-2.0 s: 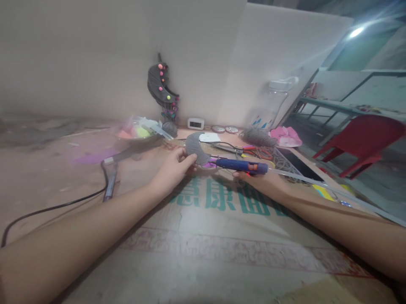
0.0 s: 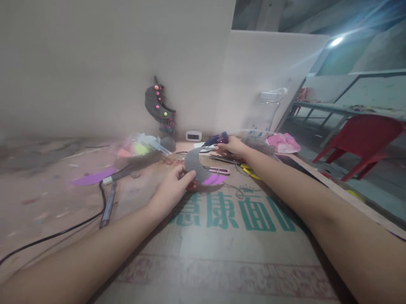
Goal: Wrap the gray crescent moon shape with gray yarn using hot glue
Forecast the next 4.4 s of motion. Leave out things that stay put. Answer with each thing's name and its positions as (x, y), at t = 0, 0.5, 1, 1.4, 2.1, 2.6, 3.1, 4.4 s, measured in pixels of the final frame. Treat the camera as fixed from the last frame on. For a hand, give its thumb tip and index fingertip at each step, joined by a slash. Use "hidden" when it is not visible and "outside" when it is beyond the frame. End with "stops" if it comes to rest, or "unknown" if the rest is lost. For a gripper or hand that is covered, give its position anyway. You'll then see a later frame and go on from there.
gray yarn-wrapped purple crescent: (195, 166) (196, 167) (198, 169) (197, 169) (199, 172) (200, 173) (201, 173) (207, 173)
gray yarn strand: (227, 186) (227, 186) (223, 184) (219, 183) (219, 181) (218, 183) (219, 185) (222, 183)
left hand: (199, 171)/(195, 175) (199, 171)/(195, 176) (198, 173)/(197, 175) (195, 173)/(195, 174) (197, 173)/(196, 176) (199, 175)/(198, 176) (200, 176)/(200, 177) (204, 184)/(205, 164)
right hand: (218, 146)/(218, 145) (219, 146)/(222, 145) (223, 168)/(217, 162) (229, 193)/(213, 178) (222, 186)/(214, 177) (217, 193)/(207, 172) (219, 182)/(223, 186) (217, 188)/(225, 192)

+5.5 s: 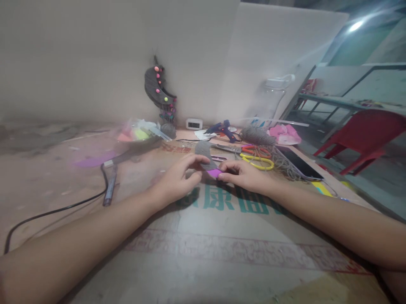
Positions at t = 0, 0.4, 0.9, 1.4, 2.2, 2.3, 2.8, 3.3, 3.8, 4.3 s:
gray yarn-wrapped purple crescent: (206, 159) (206, 162) (208, 164) (210, 163) (210, 163) (210, 163) (209, 165) (208, 163) (201, 156) (193, 151)
left hand: (202, 172)/(208, 164) (201, 164)/(206, 166) (202, 166)/(207, 169) (205, 179)/(210, 169) (205, 176)/(210, 172) (204, 177)/(211, 171) (205, 170)/(208, 171) (204, 169)/(206, 168) (208, 166)/(206, 152) (203, 160)/(201, 160)
right hand: (216, 177)/(222, 180) (218, 170)/(224, 178) (225, 159)/(215, 160) (217, 180)/(219, 179) (216, 182)/(228, 186) (216, 182)/(228, 185) (218, 174)/(224, 181) (220, 166)/(215, 172) (216, 175)/(218, 179) (222, 172)/(223, 174)

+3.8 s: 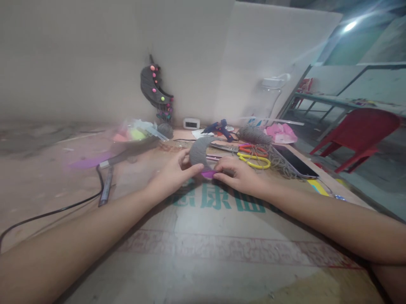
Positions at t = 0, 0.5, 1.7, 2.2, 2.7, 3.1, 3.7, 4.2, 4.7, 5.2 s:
gray yarn-wrapped purple crescent: (198, 155) (190, 150) (188, 148) (188, 149) (187, 148) stops
blue hot glue gun: (218, 127) (218, 127) (219, 128) (235, 122) (240, 150) (235, 158) stops
left hand: (205, 166)/(203, 152) (200, 159)/(199, 160) (197, 154)/(194, 160) (196, 154)/(193, 158) (196, 154)/(192, 158) (193, 153)/(190, 155) stops
right hand: (213, 175)/(216, 179) (219, 171)/(220, 174) (218, 136)/(222, 134) (227, 134)/(228, 139) (232, 154)/(230, 163) (225, 164)/(232, 167) (224, 166)/(234, 168) (223, 166)/(229, 167) (223, 165)/(225, 164) (223, 164)/(227, 162)

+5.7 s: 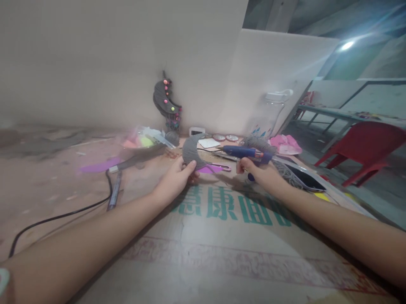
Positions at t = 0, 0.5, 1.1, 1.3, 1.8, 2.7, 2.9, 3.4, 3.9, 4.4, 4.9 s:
gray yarn-wrapped purple crescent: (191, 155) (193, 155) (193, 155) (193, 156) (194, 156) (195, 156) (197, 159) (202, 164) (203, 165) (205, 168) (206, 169)
blue hot glue gun: (249, 155) (234, 133) (223, 136) stops
gray yarn strand: (217, 177) (217, 177) (217, 177) (217, 177) (217, 177) (219, 173) (220, 170) (222, 169) (222, 172) (219, 179) (219, 183)
left hand: (198, 161)/(197, 164) (201, 161)/(197, 165) (202, 162)/(198, 165) (202, 162)/(197, 166) (201, 162)/(197, 166) (201, 164)/(200, 165) (203, 167)/(202, 168) (205, 171)/(203, 174) (208, 172)/(205, 175) (209, 173)/(207, 175) (210, 175)/(207, 180)
right hand: (240, 158)/(241, 173) (229, 137)/(229, 142) (222, 142)/(224, 142) (223, 143)/(227, 140) (227, 148)/(231, 147) (221, 176)/(219, 168) (226, 171)/(227, 175) (226, 168)/(227, 172) (229, 166)/(223, 160) (220, 185)/(213, 176) (219, 183)/(221, 186)

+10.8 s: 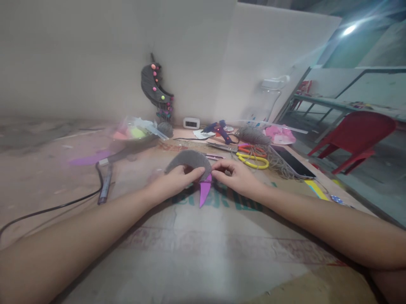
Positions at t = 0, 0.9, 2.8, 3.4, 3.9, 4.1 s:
gray yarn-wrapped purple crescent: (195, 160) (194, 160) hidden (193, 153) (190, 148) (192, 149)
right hand: (212, 173)/(210, 176) (214, 168)/(207, 172) (208, 173)/(214, 181) (217, 163)/(215, 166) unknown

